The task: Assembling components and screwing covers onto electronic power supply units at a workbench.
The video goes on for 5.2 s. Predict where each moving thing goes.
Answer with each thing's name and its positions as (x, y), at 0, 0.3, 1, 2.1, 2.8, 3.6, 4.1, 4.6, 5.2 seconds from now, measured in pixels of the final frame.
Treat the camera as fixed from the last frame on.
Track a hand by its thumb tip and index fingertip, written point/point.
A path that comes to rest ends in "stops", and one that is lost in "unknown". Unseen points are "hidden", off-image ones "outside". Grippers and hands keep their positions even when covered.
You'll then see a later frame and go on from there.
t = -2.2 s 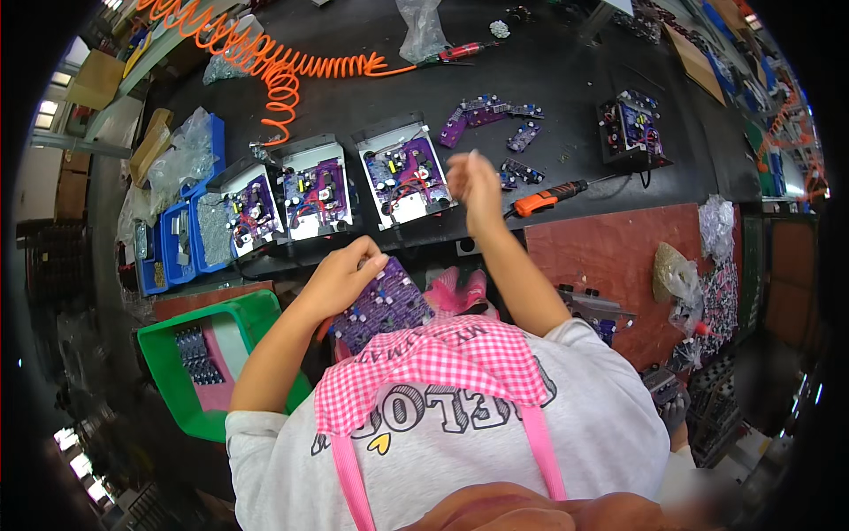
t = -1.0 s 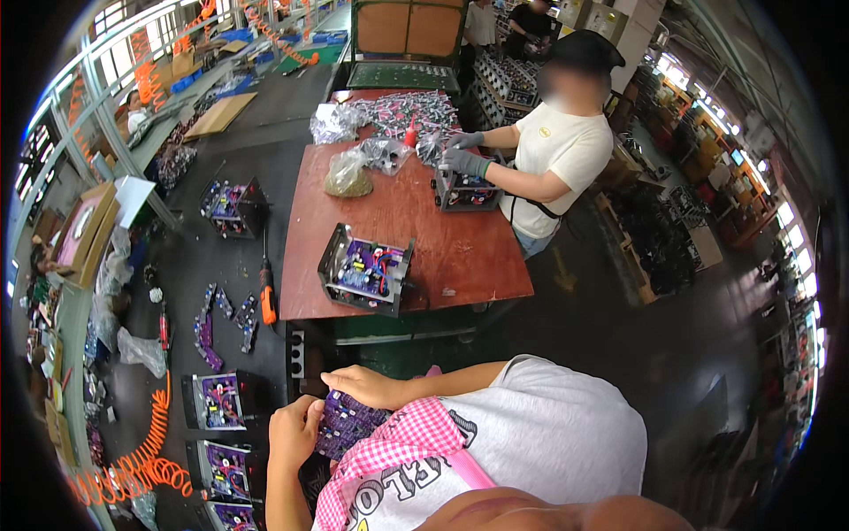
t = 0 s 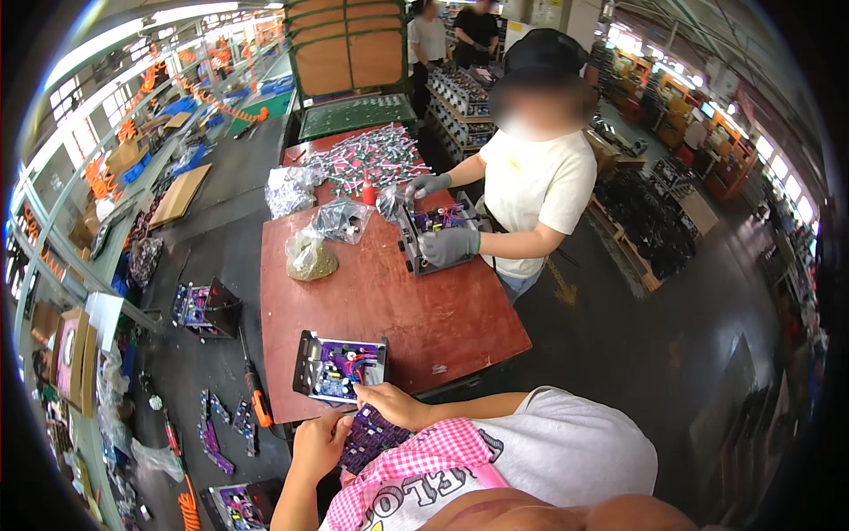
large purple circuit board panel: (371, 438) (336, 444) (334, 442) (341, 439) (309, 458) (261, 507) outside outside outside
small purple circuit board strip: hidden hidden hidden hidden (399, 307) (337, 281) stops
orange-handled cutting pliers: hidden hidden hidden hidden hidden (333, 498) (360, 516) outside (321, 478)
left hand: (350, 420)/(345, 423) (332, 416)/(331, 417) (337, 433)/(330, 423) (334, 424)/(335, 424) (295, 443)/(308, 444) (271, 490)/(271, 477) outside outside (323, 485)/(328, 459)
right hand: (357, 387)/(359, 411) (344, 386)/(346, 405) (342, 395)/(345, 414) (345, 396)/(350, 415) (389, 259)/(377, 280) (326, 472)/(319, 472) (361, 489)/(366, 496) (357, 512)/(362, 523) (352, 471)/(345, 470)

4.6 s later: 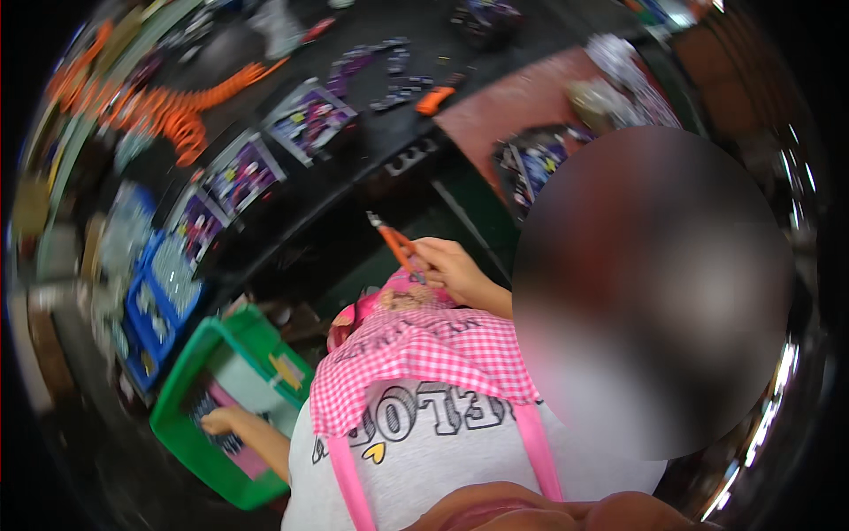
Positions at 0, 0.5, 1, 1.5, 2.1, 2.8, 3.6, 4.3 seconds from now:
large purple circuit board panel: (212, 412) (247, 396) hidden hidden hidden hidden hidden hidden
orange-handled cutting pliers: (391, 238) (484, 194) (430, 101) (534, 94) (563, 99) stops
orange and black electric screwdriver: (439, 96) (439, 96) (439, 96) (439, 96) (454, 92) (582, 186) (604, 218) (596, 228)
open metal power supply unit with purple board: (537, 162) (537, 162) (537, 162) (537, 162) (537, 162) (537, 162) (538, 173) (562, 174)
left hand: (202, 413)/(208, 412) (475, 198)/(488, 191) (409, 97)/(413, 100) (520, 81)/(522, 83) (471, 85)/(455, 72) (539, 109)/(537, 93) (532, 99)/(536, 114) (583, 184)/(591, 170)
right hand: (421, 244)/(404, 254) (494, 222)/(482, 214) (583, 182)/(578, 172) (579, 183)/(576, 178) (573, 182)/(570, 178) (554, 224)/(558, 201) (568, 229)/(582, 219) (563, 240)/(580, 228)

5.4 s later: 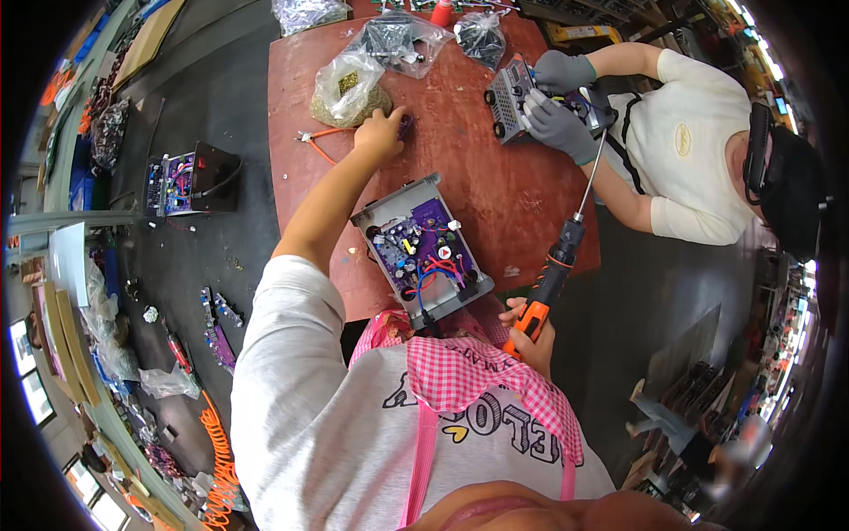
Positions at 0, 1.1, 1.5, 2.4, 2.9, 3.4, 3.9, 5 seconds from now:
small purple circuit board strip: (402, 126) (357, 205) (357, 205) (357, 205) (357, 205) (357, 205) (350, 190) (406, 189)
orange and black electric screwdriver: (549, 285) (538, 273) (547, 272) (548, 272) (539, 274) (545, 269) (538, 267) (533, 256)
left hand: (401, 144)/(400, 106) (352, 207)/(340, 204) (353, 208)/(349, 207) (385, 217)/(383, 207) (371, 223)/(376, 211) (336, 240)/(346, 247) (363, 200)/(340, 205) (378, 197)/(370, 188)
right hand: (509, 332)/(514, 309) (511, 323)/(511, 300) (523, 318)/(519, 295) (526, 311)/(519, 292) (513, 318)/(512, 294) (521, 310)/(519, 288) (513, 314)/(510, 293) (517, 281)/(504, 265)

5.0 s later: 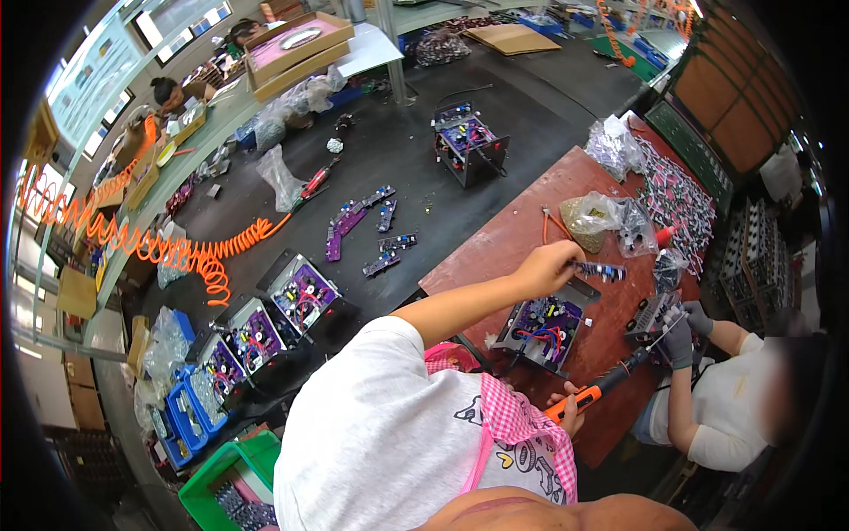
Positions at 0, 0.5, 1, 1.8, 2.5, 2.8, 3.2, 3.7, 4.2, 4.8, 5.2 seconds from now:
small purple circuit board strip: (601, 271) (572, 285) (574, 288) (571, 286) stops
orange and black electric screwdriver: (600, 386) (602, 391) (597, 384) (576, 357) (542, 371) (540, 373) (545, 379) (566, 375) (564, 371) (576, 382) (577, 377)
left hand: (571, 268)/(576, 259) (549, 282)/(555, 274) (549, 281)/(556, 276) (538, 278)/(544, 273) (531, 277)/(535, 271) (531, 277)/(537, 273) (537, 282)/(543, 277) (547, 289)/(553, 283) (544, 288)/(552, 284) (545, 281)/(549, 277) (541, 284)/(548, 276)
right hand: (574, 395)/(572, 384) (577, 399)/(572, 388) (567, 399)/(567, 390) (545, 397)/(555, 385) (516, 414)/(535, 394) (515, 418)/(533, 397) (521, 418)/(536, 403) (530, 417)/(545, 399) (529, 414)/(545, 396) (536, 418)/(551, 403) (538, 412)/(553, 397)

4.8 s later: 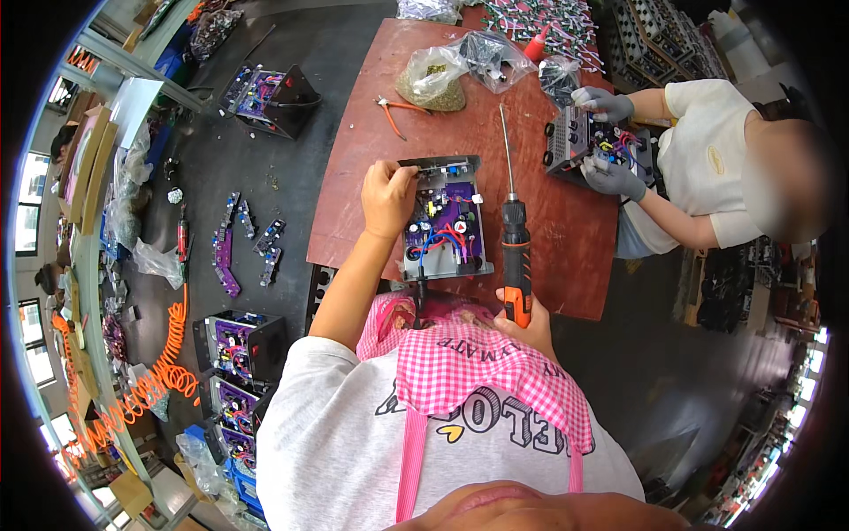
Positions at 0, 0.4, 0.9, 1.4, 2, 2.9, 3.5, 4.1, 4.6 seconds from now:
orange and black electric screwdriver: (516, 260) (512, 256) (522, 255) (500, 270) (491, 261) (498, 278) (497, 279) (510, 312) (518, 319)
left hand: (415, 178)/(414, 172) (413, 183)/(412, 172) (302, 177)/(298, 177) (282, 186)/(275, 189) (290, 169)/(280, 165) (408, 97)/(410, 100) (472, 125)/(490, 134) (480, 157)/(490, 149) (476, 168)/(485, 157)
right hand: (494, 322)/(504, 294) (491, 317)/(500, 289) (492, 315)/(502, 285) (469, 319)/(487, 297) (472, 319)/(479, 291) (469, 330)/(505, 279) (468, 333)/(505, 283) (492, 363)/(517, 317) (498, 368)/(521, 328)

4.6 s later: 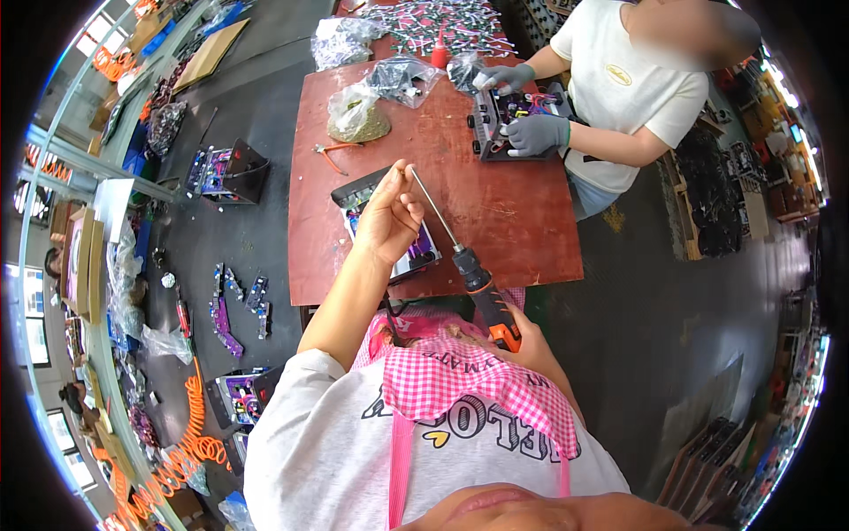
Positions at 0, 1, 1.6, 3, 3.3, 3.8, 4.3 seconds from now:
orange and black electric screwdriver: (487, 299) (483, 302) (466, 289) (478, 281) (477, 283) (474, 279) (471, 277)
left hand: (393, 174)/(399, 162) (392, 177)/(394, 166) (379, 168)/(379, 152) (367, 195)/(366, 190) stops
right hand: (481, 350)/(495, 307) (485, 350)/(496, 305) (466, 337)/(473, 297) (476, 326)/(492, 288) (476, 324)/(494, 286) (474, 319)/(492, 282) (473, 317)/(487, 279)

